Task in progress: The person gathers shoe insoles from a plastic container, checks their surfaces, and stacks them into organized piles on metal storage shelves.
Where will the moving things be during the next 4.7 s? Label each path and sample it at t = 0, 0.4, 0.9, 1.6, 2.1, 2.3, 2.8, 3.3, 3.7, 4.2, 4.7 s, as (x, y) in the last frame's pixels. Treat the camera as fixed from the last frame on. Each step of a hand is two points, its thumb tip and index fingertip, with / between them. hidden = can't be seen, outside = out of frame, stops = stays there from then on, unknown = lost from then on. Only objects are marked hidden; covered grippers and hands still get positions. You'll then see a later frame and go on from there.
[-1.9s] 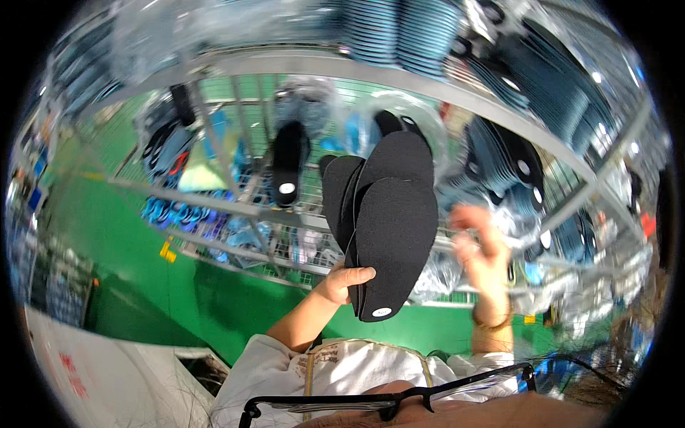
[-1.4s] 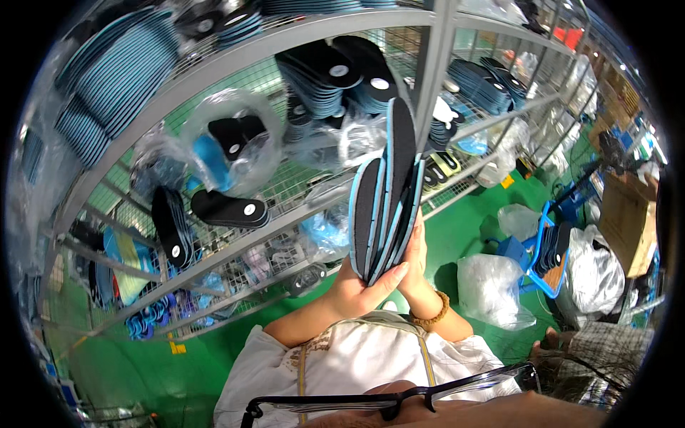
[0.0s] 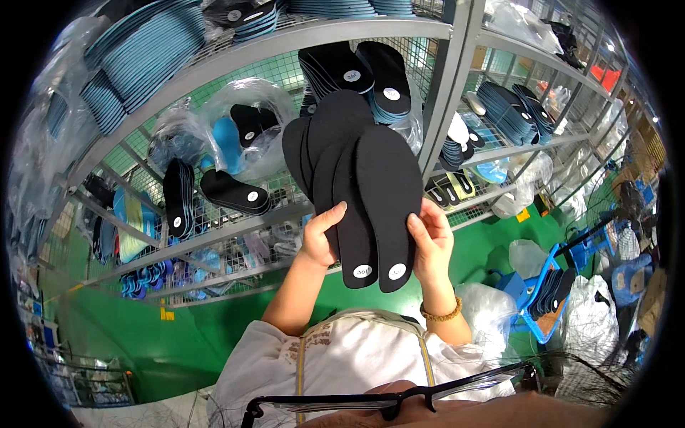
bunch of black insoles: (351, 193) (350, 184) (434, 170) (334, 163) (108, 245) (112, 257) (135, 270) (126, 278) (128, 284) (143, 275) (137, 277)
black insole with blue underside: (390, 205) (445, 199) (489, 226) (383, 190) (123, 75) outside hidden hidden (113, 24) hidden (87, 42)
left hand: (340, 203)/(363, 191) (323, 215)/(363, 189) (404, 190)/(438, 166) (349, 218)/(343, 190) (143, 275)/(133, 249) (131, 273)/(127, 253) (145, 280)/(151, 269) (132, 291)/(137, 279) (136, 295)/(142, 282) (149, 287)/(155, 274) (144, 286)/(151, 273)
right hand: (414, 219)/(420, 198) (454, 214)/(455, 195) (487, 230)/(489, 206) (403, 214)/(406, 201) (134, 70)/(152, 57) unknown

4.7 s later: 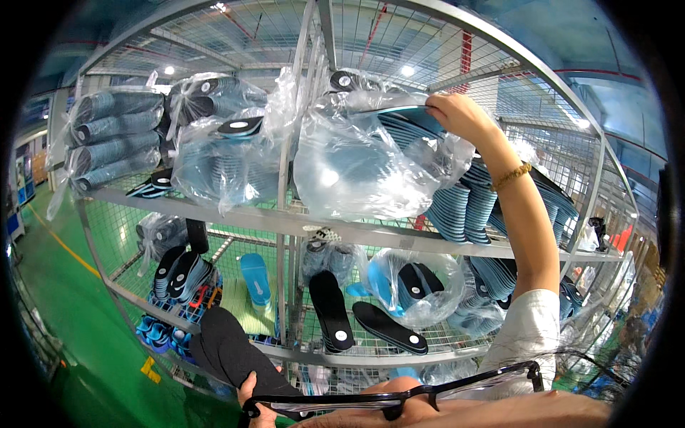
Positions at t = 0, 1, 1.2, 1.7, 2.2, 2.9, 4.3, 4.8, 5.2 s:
bunch of black insoles: (236, 356) (281, 357) (328, 347) (499, 364) (562, 389) (561, 377) (464, 369) (276, 389) (290, 338)
black insole with white sticker: hidden hidden hidden (513, 369) (595, 381) (600, 373) (571, 331) (454, 136) (481, 159)
left hand: (248, 373)/(255, 363) (257, 369)/(288, 349) (295, 361)/(342, 345) (479, 355)/(504, 359) (544, 411)/(540, 417) (543, 399)/(541, 396) (441, 382)/(474, 386) (269, 413)/(310, 404) (278, 356)/(311, 343)
right hand: (430, 112)/(432, 109) (410, 104)/(400, 85) (462, 265)/(454, 245) (495, 389)/(518, 370) (561, 404)/(579, 400) (567, 399)/(589, 393) (574, 328)/(574, 312) (455, 117)/(455, 120) (469, 275)/(467, 260)

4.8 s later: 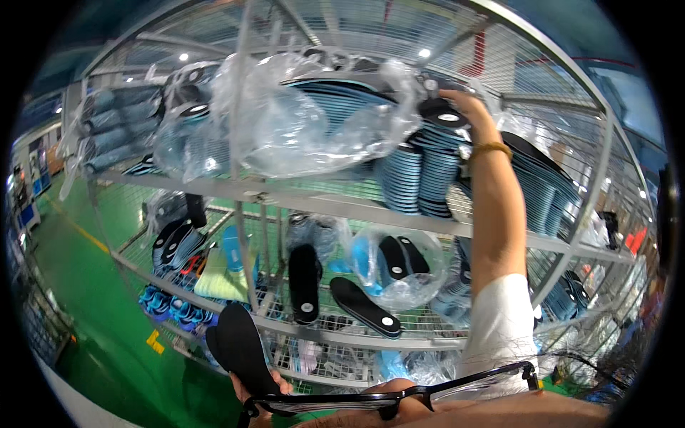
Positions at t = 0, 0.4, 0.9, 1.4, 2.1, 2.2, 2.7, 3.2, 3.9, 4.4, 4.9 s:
bunch of black insoles: (242, 351) (252, 301) (227, 299) (168, 266) (289, 311) (338, 348) (485, 426) (501, 410) (501, 412) (382, 349) (148, 295)
black insole with white sticker: (441, 111) (427, 122) (427, 122) hidden hidden hidden hidden hidden hidden hidden hidden
black insole with white sticker: hidden (263, 301) (251, 284) (246, 80) hidden hidden hidden hidden hidden hidden (223, 108)
black insole with white sticker: hidden hidden hidden hidden hidden hidden hidden (500, 416) (502, 412) (386, 358) (181, 270)
left hand: (233, 373)/(270, 370) (238, 316)/(273, 308) (241, 313)/(245, 298) (145, 278)/(188, 271) (276, 291)/(318, 326) (328, 322)/(352, 365) (468, 399)/outside (491, 396)/(500, 421) outside/(506, 406) (359, 343)/(383, 343) (140, 299)/(148, 298)
right hand: (436, 90)/(440, 95) (415, 253)/(412, 235) (269, 307)/(273, 293) (249, 62)/(254, 62) (278, 341)/(294, 321) (312, 366)/(334, 355) outside outside/(530, 416) (498, 419)/(520, 399) (390, 372)/(412, 357) (187, 265)/(193, 257)

